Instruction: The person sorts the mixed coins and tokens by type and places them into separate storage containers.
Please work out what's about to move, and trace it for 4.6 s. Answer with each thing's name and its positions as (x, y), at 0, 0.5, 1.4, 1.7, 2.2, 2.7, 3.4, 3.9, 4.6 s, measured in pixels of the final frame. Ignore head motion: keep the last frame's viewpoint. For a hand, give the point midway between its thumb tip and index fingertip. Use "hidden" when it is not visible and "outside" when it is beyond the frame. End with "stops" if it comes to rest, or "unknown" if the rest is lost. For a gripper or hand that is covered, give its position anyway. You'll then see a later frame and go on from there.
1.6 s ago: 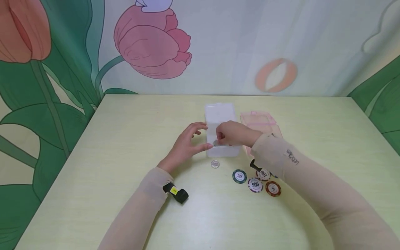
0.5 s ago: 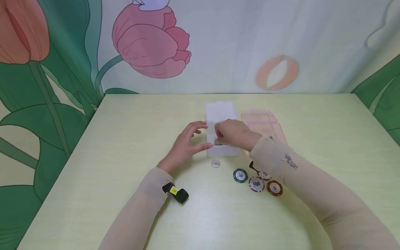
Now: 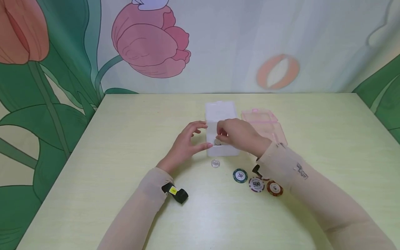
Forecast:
right hand: (217, 137) (218, 139) (214, 160) (213, 161) (214, 160) (214, 160) (214, 161) (213, 165) (214, 161)

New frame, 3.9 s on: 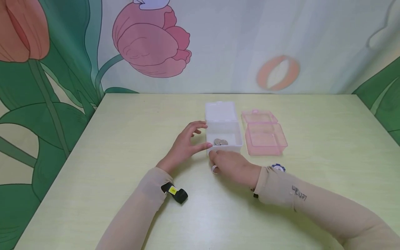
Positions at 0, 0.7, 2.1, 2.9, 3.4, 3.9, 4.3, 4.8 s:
silver coin: (215, 169) (216, 166) (218, 139) hidden hidden hidden hidden hidden
left hand: (209, 135) (208, 134) (209, 135) (210, 135) (209, 135) (209, 135) (210, 135) (219, 140)
right hand: (213, 165) (214, 161) (217, 137) (219, 139) (219, 136) (221, 135) (234, 134) (255, 129)

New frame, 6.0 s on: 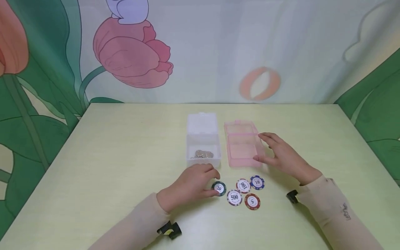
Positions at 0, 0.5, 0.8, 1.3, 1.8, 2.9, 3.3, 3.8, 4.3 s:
green 20 poker chip: (219, 188) (219, 188) (220, 189) (221, 188) (224, 183) (234, 151) (237, 145) (239, 147) (237, 152)
left hand: (218, 182) (217, 185) (218, 186) (219, 183) (222, 180) (230, 151) (233, 144) stops

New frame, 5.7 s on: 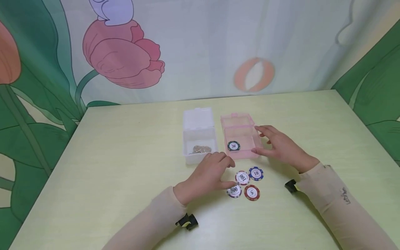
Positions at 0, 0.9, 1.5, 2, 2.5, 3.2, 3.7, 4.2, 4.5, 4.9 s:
white and purple 500 poker chip: (234, 190) (234, 189) (233, 190) (234, 189) (234, 184) (234, 167) (234, 151) (237, 145) (241, 140) (245, 140)
left hand: (231, 171) (232, 185) (231, 186) (232, 184) (232, 180) (231, 165) (231, 150) (234, 144) (238, 140) (242, 139)

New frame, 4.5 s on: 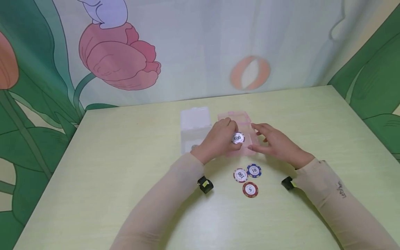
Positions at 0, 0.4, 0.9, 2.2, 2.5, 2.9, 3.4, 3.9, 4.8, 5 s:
white and purple 500 poker chip: (238, 138) (242, 138) (246, 142) stops
left hand: (235, 138) (239, 137) (244, 137) (240, 140) (239, 145) (236, 153) (236, 158) (239, 167) (244, 181) (245, 182)

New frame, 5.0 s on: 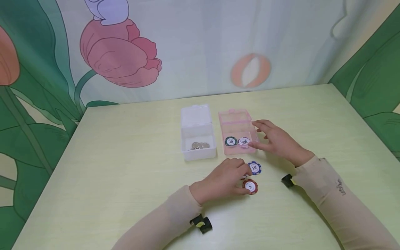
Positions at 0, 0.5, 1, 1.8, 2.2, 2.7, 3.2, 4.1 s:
red 5 poker chip: (251, 187) (250, 187) (250, 186) (251, 187) (251, 186) (251, 186) (250, 181) (240, 157)
left hand: (246, 179) (247, 182) (247, 183) (247, 182) (248, 181) (248, 181) (246, 178) (236, 155)

